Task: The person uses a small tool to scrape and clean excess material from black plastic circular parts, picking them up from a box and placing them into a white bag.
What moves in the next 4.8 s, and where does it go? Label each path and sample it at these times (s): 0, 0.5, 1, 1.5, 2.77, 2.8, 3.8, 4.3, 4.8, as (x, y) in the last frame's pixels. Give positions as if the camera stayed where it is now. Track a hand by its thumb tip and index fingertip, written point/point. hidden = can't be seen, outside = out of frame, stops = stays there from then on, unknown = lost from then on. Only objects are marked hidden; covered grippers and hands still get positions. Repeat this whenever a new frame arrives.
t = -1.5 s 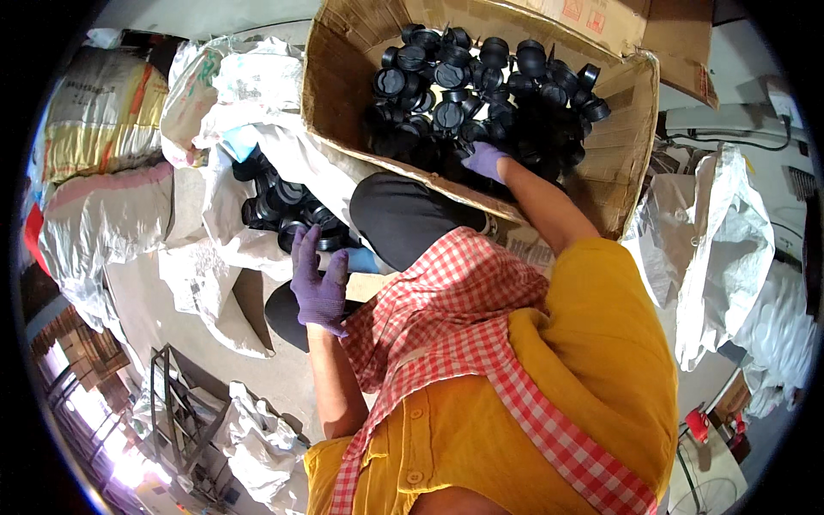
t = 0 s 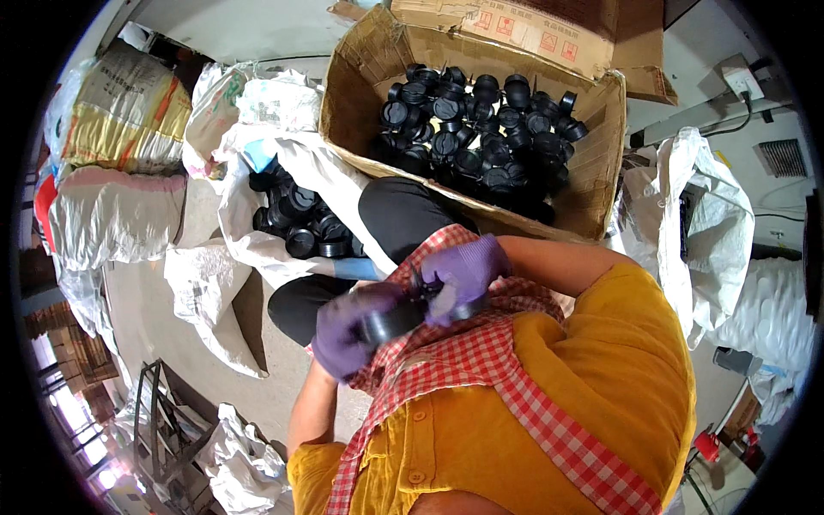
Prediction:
black plastic cap: (389, 322) (317, 291) (393, 213) hidden hidden hidden hidden hidden hidden
black plastic cap: (461, 304) (419, 257) (419, 236) hidden hidden hidden hidden hidden hidden
black plastic cap: hidden hidden hidden hidden (399, 338) (401, 347) (401, 239) hidden hidden
black plastic cap: hidden hidden hidden hidden (466, 313) (469, 321) (423, 257) hidden hidden
small thin black tool: (420, 288) (442, 199) (406, 176) hidden (424, 291) (427, 296) (413, 195) hidden hidden
left hand: (385, 327)/(387, 301) (289, 295)/(290, 265) (404, 253)/(407, 208) (331, 252)/(302, 220) (384, 341)/(397, 323) (385, 350)/(399, 333) (415, 265)/(428, 237) (307, 233)/(272, 206) (338, 272)/(325, 245)
right hand: (427, 322)/(420, 315) (413, 217)/(415, 245) (407, 167)/(389, 157) (498, 190)/(493, 183) (443, 330)/(428, 319) (446, 335)/(432, 325) (400, 199)/(395, 192) (538, 158)/(542, 154) (511, 117)/(517, 114)

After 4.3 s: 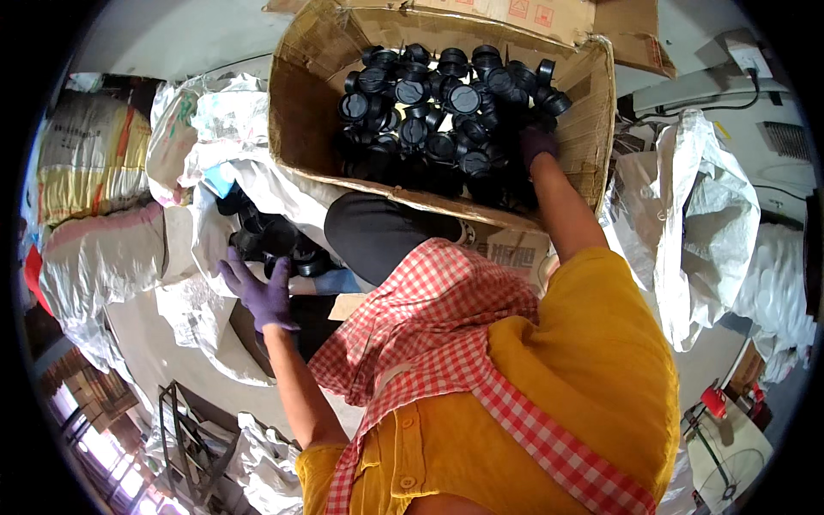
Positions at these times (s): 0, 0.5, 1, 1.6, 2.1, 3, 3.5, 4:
black plastic cap: hidden hidden hidden (448, 152) (355, 299) (383, 366) (379, 392) (343, 350)
black plastic cap: hidden hidden hidden (417, 123) (312, 221) (405, 320) (452, 363) (364, 342)
small thin black tool: hidden hidden hidden hidden (419, 272) (411, 336) (401, 355) (378, 290)
left hand: (278, 264)/(238, 245) (319, 294)/(300, 269) (327, 287)/(312, 264) (327, 273)/(310, 248) (356, 302)/(348, 258) (350, 365)/(397, 330) (353, 392)/(357, 381) (347, 360)/(341, 298)
right hand: (519, 134)/(523, 128) (484, 92)/(491, 87) (479, 159)/(479, 153) (454, 171)/(458, 156) (401, 289)/(394, 273) (404, 339)/(370, 332) (430, 384)/(421, 373) (335, 311)/(333, 307)

